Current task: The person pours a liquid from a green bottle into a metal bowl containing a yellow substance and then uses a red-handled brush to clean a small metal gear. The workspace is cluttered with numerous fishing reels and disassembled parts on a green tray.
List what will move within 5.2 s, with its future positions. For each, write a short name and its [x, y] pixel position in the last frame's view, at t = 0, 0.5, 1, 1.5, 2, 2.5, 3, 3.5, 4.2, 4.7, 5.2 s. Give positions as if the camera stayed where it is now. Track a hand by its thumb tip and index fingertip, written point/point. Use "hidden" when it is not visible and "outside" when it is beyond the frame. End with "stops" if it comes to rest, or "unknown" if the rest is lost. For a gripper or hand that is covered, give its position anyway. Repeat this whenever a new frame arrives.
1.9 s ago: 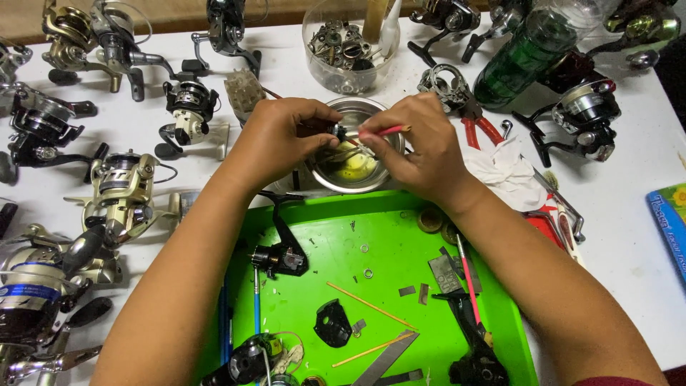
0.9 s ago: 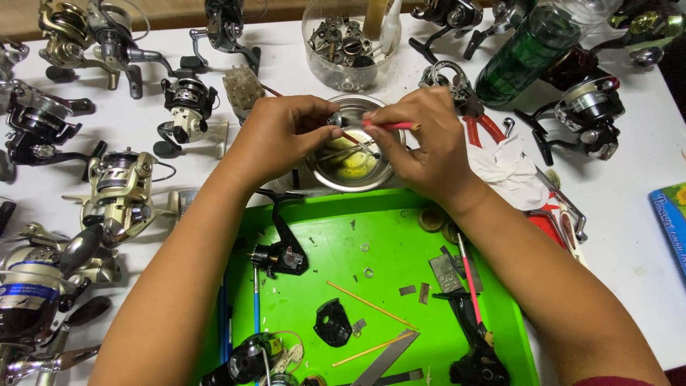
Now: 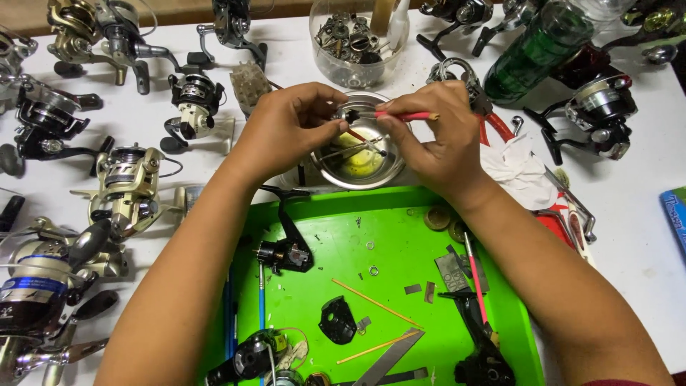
short pink-handled brush: [394, 116] [398, 115] [387, 130] [390, 121] [381, 133] [377, 139] [381, 126] [389, 116] [398, 112] [400, 114] [381, 133]
left hand: [340, 128]/[344, 105] [336, 131]/[341, 107] [338, 124]/[342, 110] [338, 119]/[340, 117] [347, 116]/[340, 125] [346, 115]/[339, 126] [339, 117]/[335, 123] [334, 122]/[338, 106] [335, 130]/[340, 105] [333, 130]/[340, 107] [334, 121]/[338, 111]
right hand: [379, 115]/[388, 109] [384, 110]/[393, 107] [369, 130]/[376, 124] [370, 125]/[377, 118] [363, 133]/[372, 127] [358, 143]/[368, 133] [369, 127]/[375, 122] [377, 112]/[386, 107] [383, 106]/[391, 102] [384, 109]/[391, 104] [366, 132]/[374, 125]

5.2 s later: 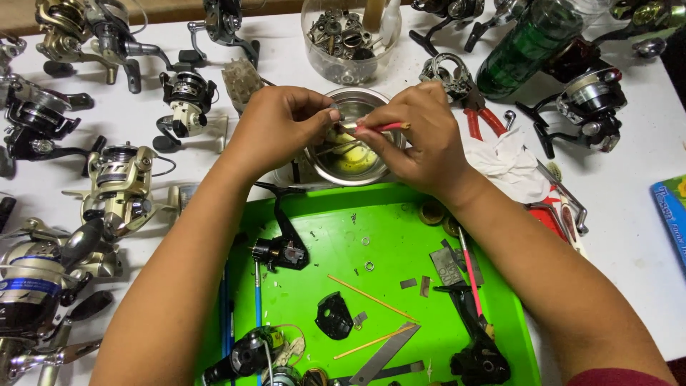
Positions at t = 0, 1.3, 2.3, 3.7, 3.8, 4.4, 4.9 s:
small metal gear: [333, 120] [329, 105] [331, 113] [322, 95] [318, 92] [306, 71] [309, 79]
short pink-handled brush: [373, 128] [364, 130] [391, 99] [353, 141] stops
long red-handled brush: [341, 130] [341, 130] [341, 130] [341, 130] [341, 130] [337, 66] [350, 80]
left hand: [327, 118]/[331, 107] [325, 118]/[334, 90] [326, 128]/[336, 102] [318, 114]/[328, 80] [314, 108]/[323, 75] [305, 87]/[305, 52] [309, 95]/[311, 62]
right hand: [359, 127]/[367, 121] [356, 134]/[358, 127] [380, 97]/[390, 94] [381, 109]/[372, 104] [362, 111]/[361, 110] [350, 92]/[353, 89] [351, 108]/[352, 104]

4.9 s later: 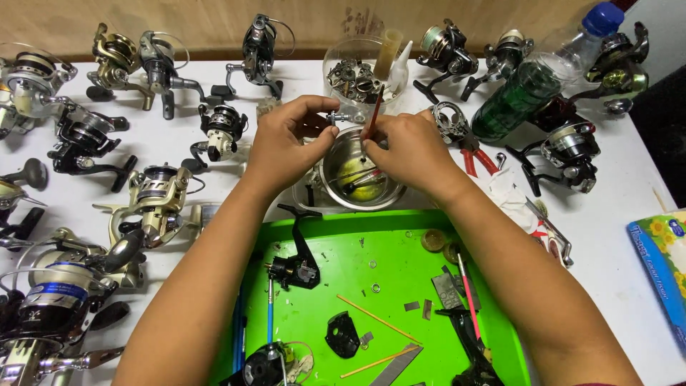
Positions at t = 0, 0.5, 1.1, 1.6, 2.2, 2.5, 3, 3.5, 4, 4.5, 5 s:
small metal gear: [333, 118] [341, 130] [348, 144] [348, 149] [346, 152] stops
long red-handled brush: [373, 122] [426, 96] [422, 132] [419, 136] [411, 131] [416, 131] [422, 132] stops
left hand: [333, 131]/[337, 105] [335, 143]/[344, 115] [346, 158]/[352, 116] [345, 164]/[351, 119] [339, 169]/[356, 124] [338, 162]/[357, 147] stops
right hand: [366, 143]/[366, 140] [399, 113]/[393, 106] [382, 140]/[386, 137] [375, 147]/[379, 146] [377, 146]/[380, 149] [376, 146]/[381, 149] [377, 147]/[381, 148] [375, 153]/[380, 152] stops

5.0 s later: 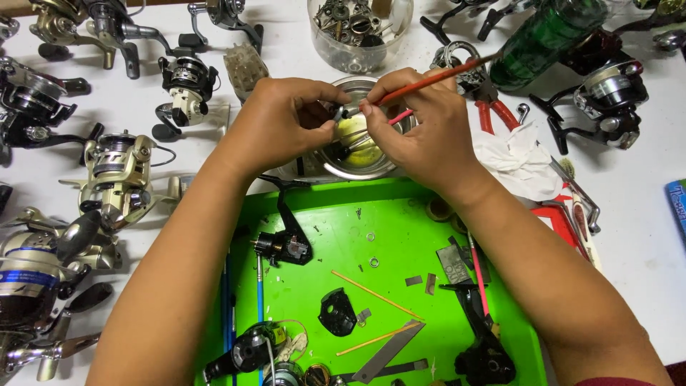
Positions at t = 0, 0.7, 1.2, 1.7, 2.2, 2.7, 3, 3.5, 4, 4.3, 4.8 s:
left hand: [331, 124]/[348, 105] [336, 126]/[345, 106] [334, 126]/[349, 103] [333, 126]/[348, 106] [339, 125]/[350, 103] [336, 125]/[350, 105] [338, 126]/[350, 97] [340, 126]/[352, 99] [339, 129]/[352, 75] [332, 128]/[352, 72] [332, 128]/[357, 83]

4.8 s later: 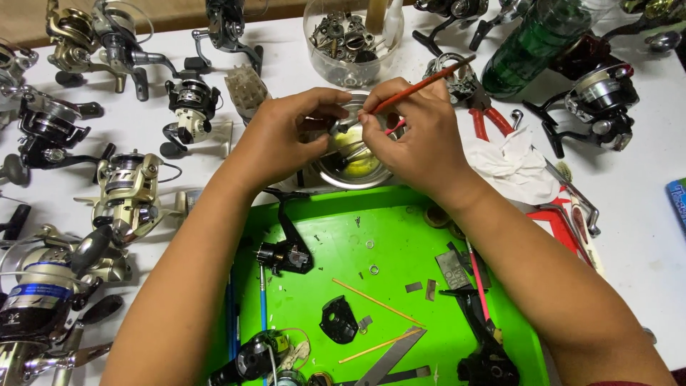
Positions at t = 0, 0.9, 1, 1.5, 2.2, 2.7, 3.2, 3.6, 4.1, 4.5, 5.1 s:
small metal gear: [337, 127] [331, 115] [331, 114] [332, 110] [334, 113] [336, 116] [342, 120] [344, 129] [342, 127] [339, 124] [337, 119]
long red-handled brush: [409, 91] [440, 89] [441, 91] [455, 82] [427, 105] [430, 113] [433, 97] [421, 86] [411, 117] [409, 108] [417, 102]
left hand: [328, 140]/[350, 97] [327, 125]/[340, 104] [326, 128]/[339, 100] [331, 127]/[338, 98] [332, 129]/[336, 99] [333, 132]/[336, 102] [337, 134]/[344, 108] [341, 145]/[348, 114] [337, 147]/[345, 116] [334, 142]/[337, 110] [332, 138]/[335, 106]
right hand: [361, 114]/[363, 110] [372, 106]/[375, 108] [373, 105]/[378, 107] [388, 93]/[392, 93] [363, 112]/[370, 112] [362, 112]/[368, 111] [367, 108]/[371, 107] [364, 109]/[366, 106] [349, 130]/[351, 128] [359, 122]/[359, 121] [360, 118]/[362, 117]

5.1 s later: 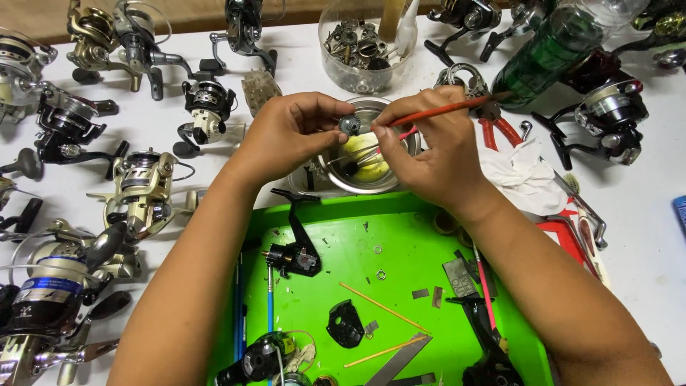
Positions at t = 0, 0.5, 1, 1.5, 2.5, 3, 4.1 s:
long red-handled brush: [433, 112] [424, 106] [387, 124] [386, 120] [417, 109] [421, 110] [426, 109]
right hand: [375, 125]/[377, 125] [374, 125]/[376, 124] [371, 138]/[369, 130] [374, 139]/[373, 136] [368, 126]/[371, 124] stops

